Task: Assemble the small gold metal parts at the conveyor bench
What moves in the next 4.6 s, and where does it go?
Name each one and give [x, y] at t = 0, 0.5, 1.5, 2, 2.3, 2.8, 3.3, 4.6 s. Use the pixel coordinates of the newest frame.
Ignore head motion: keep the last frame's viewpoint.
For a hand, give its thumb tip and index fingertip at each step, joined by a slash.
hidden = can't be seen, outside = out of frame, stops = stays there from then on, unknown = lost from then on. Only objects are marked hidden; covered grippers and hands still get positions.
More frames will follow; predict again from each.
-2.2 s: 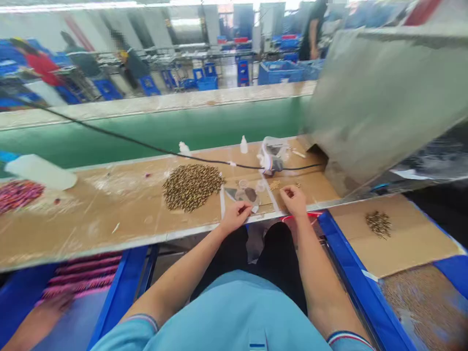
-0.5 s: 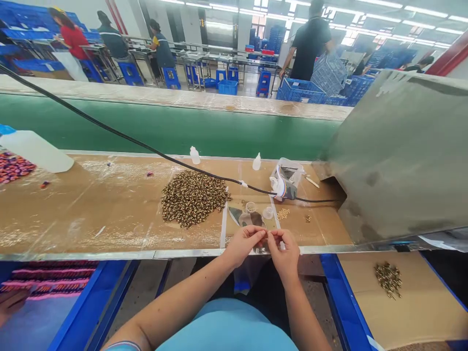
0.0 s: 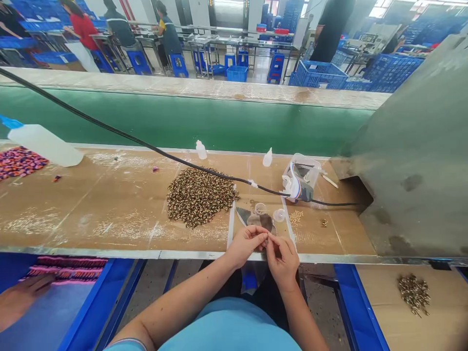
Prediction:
small gold metal part: [267, 234] [265, 235] [267, 239] [275, 252] [277, 257] [281, 262] [280, 261] [270, 256]
thin metal pin: [269, 235] [267, 236] [269, 240] [277, 252] [279, 258] hidden hidden [273, 258]
left hand: [270, 235]/[268, 236] [266, 233]/[264, 236] [270, 239]/[268, 241] [277, 253]/[276, 255] [275, 255]/[278, 258] [282, 262]/[283, 262] [284, 261]/[280, 262] [266, 255]/[272, 260]
right hand: [270, 242]/[266, 237] [269, 240]/[266, 239] [271, 243]/[268, 244] [280, 256]/[277, 257] [282, 259]/[278, 259] [287, 265]/[282, 264] [285, 265]/[282, 264] [278, 261]/[272, 257]

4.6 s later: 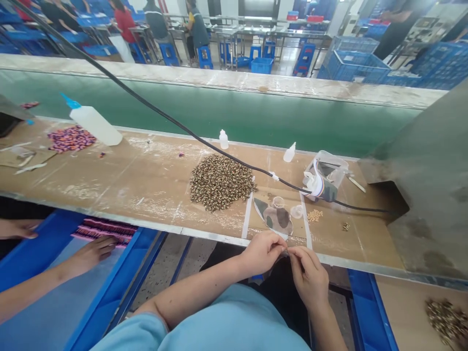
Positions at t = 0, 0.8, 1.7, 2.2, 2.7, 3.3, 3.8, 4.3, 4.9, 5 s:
small gold metal part: [285, 249] [279, 237] hidden hidden hidden hidden hidden hidden hidden hidden
small gold metal part: hidden hidden [244, 198] [248, 202] [279, 228] stops
thin metal pin: [288, 251] [287, 236] [287, 235] [288, 234] [307, 216] [301, 209] [301, 208] [302, 207] [305, 205] [306, 205]
left hand: [280, 247]/[286, 253] [279, 238]/[280, 240] [243, 203]/[246, 204] [245, 206]/[248, 206] [283, 233]/[281, 231] [281, 230]/[277, 230] [281, 230]/[277, 230] [283, 233]/[279, 232] stops
right hand: [293, 254]/[287, 250] [290, 238]/[287, 238] [290, 236]/[289, 236] [290, 235]/[289, 236] [309, 217]/[306, 220] [304, 206]/[304, 212] [305, 207]/[304, 213] [306, 206]/[305, 212] stops

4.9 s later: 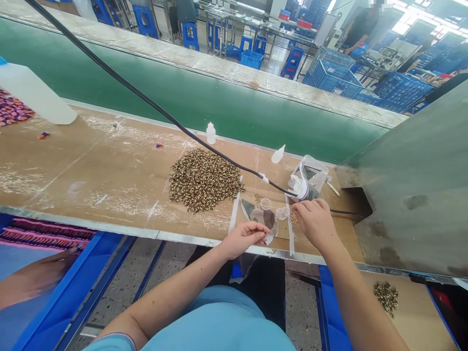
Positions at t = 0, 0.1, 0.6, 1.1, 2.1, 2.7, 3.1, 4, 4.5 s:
small gold metal part: [268, 233] [268, 233] [268, 233] [267, 233] [259, 219] stops
thin metal pin: [291, 208] [292, 208] [289, 210] [287, 210] [265, 221] [267, 225] stops
left hand: [270, 236]/[269, 234] [269, 236]/[269, 234] [269, 236]/[269, 235] [270, 236]/[269, 235] [259, 222]/[260, 220] stops
right hand: [294, 208]/[292, 212] [294, 208]/[293, 213] [290, 209]/[292, 214] [289, 209]/[290, 214] [270, 225]/[268, 229] [272, 228]/[269, 232] [268, 229]/[266, 232] stops

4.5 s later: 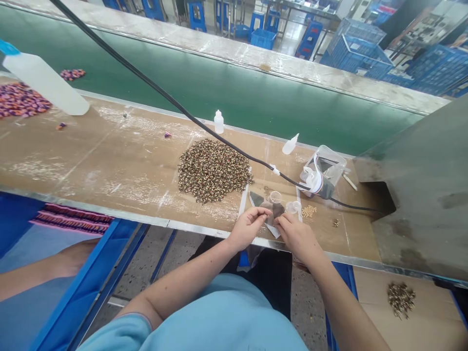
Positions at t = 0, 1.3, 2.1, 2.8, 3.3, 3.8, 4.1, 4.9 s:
small gold metal part: [268, 214] [268, 215] [269, 214] [272, 223] stops
left hand: [267, 216]/[271, 214] [267, 216]/[271, 215] [270, 217]/[269, 213] [275, 224]/[270, 218] stops

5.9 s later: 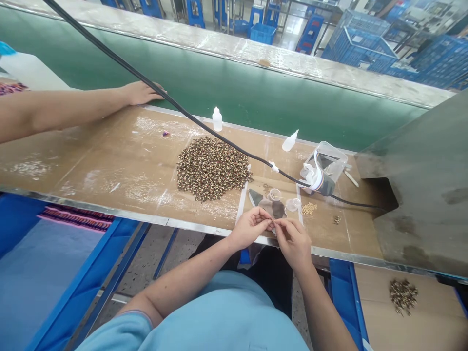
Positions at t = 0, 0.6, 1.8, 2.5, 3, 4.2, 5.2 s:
thin metal pin: [275, 221] [275, 220] [277, 221] [290, 216] [302, 206] [302, 202] [294, 226]
left hand: [275, 221]/[269, 220] [276, 221]/[269, 220] [276, 222]/[270, 221] [277, 222]/[270, 221] [277, 223]/[269, 221] [277, 223]/[269, 221] [282, 228]/[271, 220]
right hand: [278, 225]/[273, 223] [278, 223]/[274, 224] [278, 222]/[276, 225] [293, 217]/[290, 219] [307, 207]/[305, 209] [307, 203]/[301, 208] [299, 223]/[294, 225]

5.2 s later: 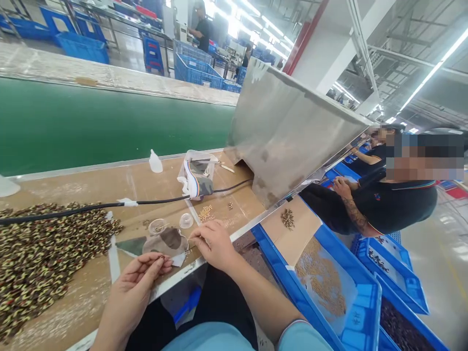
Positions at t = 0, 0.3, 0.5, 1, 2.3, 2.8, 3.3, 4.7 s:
small gold metal part: [164, 258] [173, 265] [168, 262] [177, 262] [171, 266] [169, 266] [169, 265] [173, 266]
thin metal pin: [188, 244] [184, 254] [183, 253] [189, 253] [176, 262] [174, 262] [173, 263] [178, 263]
left hand: [166, 262]/[159, 260] [174, 268]/[170, 265] [166, 264]/[167, 262] [177, 269]/[172, 262] [169, 267]/[169, 265] [168, 266]/[166, 265] [169, 266]/[166, 266] [174, 267]/[170, 267]
right hand: [191, 238]/[188, 243] [191, 250]/[187, 255] [188, 249]/[187, 253] [191, 247]/[189, 251] [180, 263]/[178, 266] [182, 268]/[166, 266] [183, 268]/[168, 266] [181, 264]/[179, 270]

